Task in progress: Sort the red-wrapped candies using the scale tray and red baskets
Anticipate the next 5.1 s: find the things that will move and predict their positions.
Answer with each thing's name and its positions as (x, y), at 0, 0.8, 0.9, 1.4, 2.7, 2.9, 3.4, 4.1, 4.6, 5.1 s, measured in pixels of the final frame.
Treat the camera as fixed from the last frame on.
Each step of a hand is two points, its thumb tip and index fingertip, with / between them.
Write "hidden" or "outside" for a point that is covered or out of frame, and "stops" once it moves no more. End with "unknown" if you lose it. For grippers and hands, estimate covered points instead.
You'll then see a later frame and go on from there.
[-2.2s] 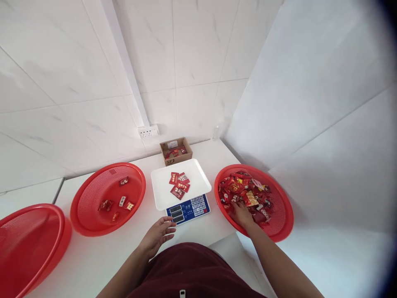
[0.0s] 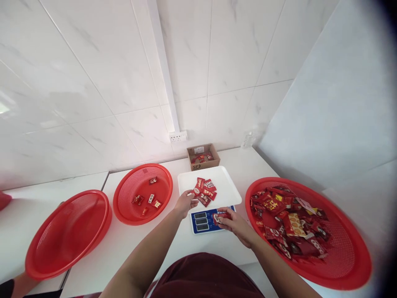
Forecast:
red plastic basket: (143, 194) (143, 194) (143, 194) (143, 194) (139, 206) (139, 225) (103, 271) (73, 269) stops
red plastic basket: (69, 233) (69, 233) (69, 233) (69, 233) (59, 238) (59, 238) (107, 193) (127, 194) (146, 198) (150, 206)
dark red candy with white print: (220, 219) (203, 191) (203, 191) (203, 191) (203, 191) (203, 191) (203, 191) (203, 191) (203, 191) (206, 190)
left hand: (196, 192)/(194, 191) (190, 227)/(189, 225) (191, 227)/(190, 225) (196, 231)/(195, 228) (117, 218)/(103, 216) (113, 220)/(109, 213) (98, 226)/(111, 214) (143, 213)/(153, 200) (156, 223)/(168, 213) (160, 237)/(171, 227)
right hand: (217, 216)/(217, 211) (217, 192)/(218, 185) (226, 195)/(225, 188) (249, 222)/(247, 209) (250, 222)/(250, 209) (249, 222)/(250, 209) (250, 222)/(249, 209) (249, 222)/(249, 210) (221, 210)/(222, 198) (205, 202)/(200, 191)

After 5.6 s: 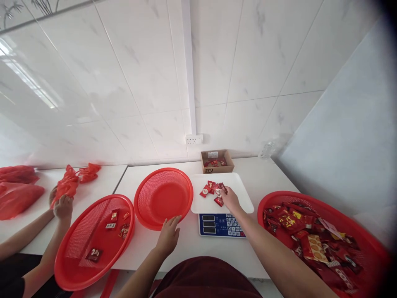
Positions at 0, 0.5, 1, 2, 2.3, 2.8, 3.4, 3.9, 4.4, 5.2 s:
small red candy with round logo: (204, 192) (204, 192) (204, 192) (207, 195) (215, 195) (204, 197) (191, 199) (158, 202) stops
dark red candy with white print: (219, 191) (168, 193) stops
dark red candy packet: (219, 200) (167, 179) stops
red square candy packet: hidden hidden (224, 194) (152, 192) stops
red and gold candy packet: (211, 186) (211, 186) (211, 186) (211, 186) (210, 189) (211, 191) (192, 192) (175, 190) stops
left hand: (176, 229)/(181, 218) (178, 228)/(183, 217) (179, 224)/(184, 215) (179, 226)/(184, 215) (178, 225)/(184, 215) (177, 222)/(184, 213) (177, 221)/(183, 211) (175, 213)/(180, 205) (186, 207)/(189, 201) (194, 218)/(197, 213)
right hand: (219, 188)/(217, 185) (210, 199)/(210, 185) (225, 196)/(222, 190) (208, 197)/(206, 191) (213, 198)/(212, 193) (213, 197)/(208, 193) (188, 182)/(189, 180) (235, 201)/(233, 195) unknown

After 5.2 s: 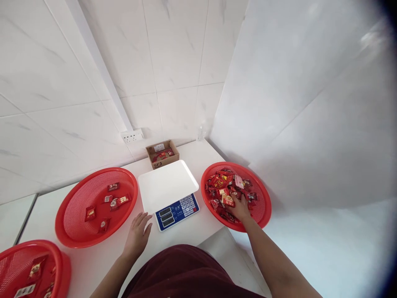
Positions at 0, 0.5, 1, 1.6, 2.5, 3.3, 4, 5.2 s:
orange and yellow snack packet: (228, 199) (243, 193) (199, 186) (178, 180) (178, 189) stops
red candy with white label: hidden hidden hidden (164, 195) (157, 185) stops
dark red candy with picture: hidden hidden hidden (162, 225) (166, 222) (174, 179) stops
maroon packet with white circle: hidden hidden (189, 202) (151, 223) (149, 226) (157, 227) (167, 195) (168, 190)
left hand: (150, 224)/(152, 217) (149, 225)/(151, 219) (179, 211)/(177, 198) (157, 216)/(157, 218) (157, 224)/(158, 223) (162, 230)/(159, 227) (157, 230)/(155, 227) (161, 231)/(160, 229)
right hand: (227, 206)/(231, 194) (231, 196)/(233, 193) (189, 194)/(188, 188) (171, 184)/(171, 185) (155, 234)/(155, 228) (160, 217)/(159, 217) (170, 199)/(165, 193) (218, 195)/(217, 198)

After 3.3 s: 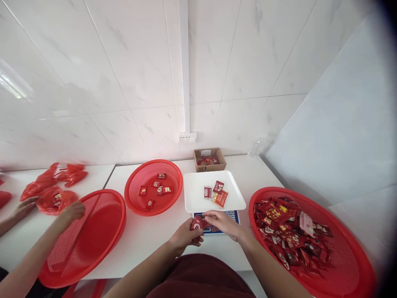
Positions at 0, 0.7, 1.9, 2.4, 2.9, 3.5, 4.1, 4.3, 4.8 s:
maroon packet with white circle: (197, 224) (208, 199) (210, 195) stops
left hand: (206, 230)/(200, 226) (199, 227)/(196, 223) (203, 230)/(199, 229) (201, 230)/(198, 229) (201, 229)/(198, 228) (194, 231)/(191, 229) (197, 235)/(195, 232) (187, 225)/(186, 219) (138, 203)/(119, 197)
right hand: (205, 217)/(202, 216) (213, 204)/(208, 196) (269, 224)/(266, 226) unknown

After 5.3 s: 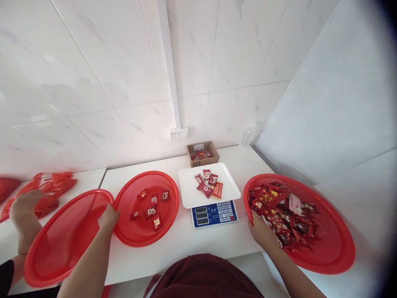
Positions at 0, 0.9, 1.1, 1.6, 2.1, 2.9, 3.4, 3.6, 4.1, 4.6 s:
red plastic basket: (70, 237) (151, 180) (152, 182) (152, 190) (151, 193) stops
red plastic basket: (146, 209) (77, 242) stops
orange and yellow snack packet: (217, 190) (217, 190) (217, 190) (217, 190) (217, 190) (213, 188) (212, 186) (186, 202) (161, 192) (161, 192)
dark red candy with picture: (213, 179) (213, 179) (213, 179) (213, 179) (213, 179) (213, 179) (213, 179) (213, 179) (212, 188) (172, 188)
maroon packet with white circle: (205, 189) (205, 189) (205, 189) (205, 189) (203, 188) (144, 206) stops
left hand: (119, 208)/(113, 208) (126, 206)/(130, 193) (148, 215)/(143, 199) (123, 213)/(133, 204) (170, 214)/(170, 204) (165, 220)/(169, 210) (180, 212)/(179, 205) (186, 200)/(189, 200) (171, 206)/(172, 205) (175, 219)/(173, 208)
right hand: (251, 219)/(250, 211) (251, 219)/(250, 211) (250, 219)/(250, 211) (248, 217)/(250, 206) (204, 195)/(203, 186) (209, 192)/(210, 183) (213, 190)/(211, 181) (189, 209)/(183, 198) (213, 191)/(209, 185) (192, 183)/(190, 172)

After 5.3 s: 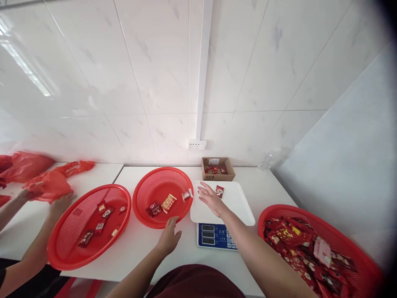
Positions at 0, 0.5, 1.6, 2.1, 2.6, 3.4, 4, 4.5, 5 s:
red candy with white label: (187, 195) (168, 202) stops
handful of red candies: hidden hidden hidden hidden (286, 257) (240, 233) (214, 225) (214, 221) (212, 227)
red packet with white pattern: hidden hidden hidden hidden hidden (243, 214) (222, 207) (232, 203) (226, 207)
left hand: (179, 232)/(180, 218) (179, 232)/(180, 219) (179, 213)/(176, 200) (208, 238)/(209, 223) (217, 246)/(218, 233) (238, 216)/(245, 222) (211, 206)/(220, 214) (209, 207)/(217, 212) (205, 210)/(213, 216)
right hand: (201, 191)/(199, 182) (221, 204)/(218, 204) (295, 263)/(293, 253) (274, 266)/(271, 243) (286, 262)/(278, 250) (240, 218)/(236, 212) (221, 211)/(213, 207) (232, 206)/(220, 203) (227, 211)/(216, 209)

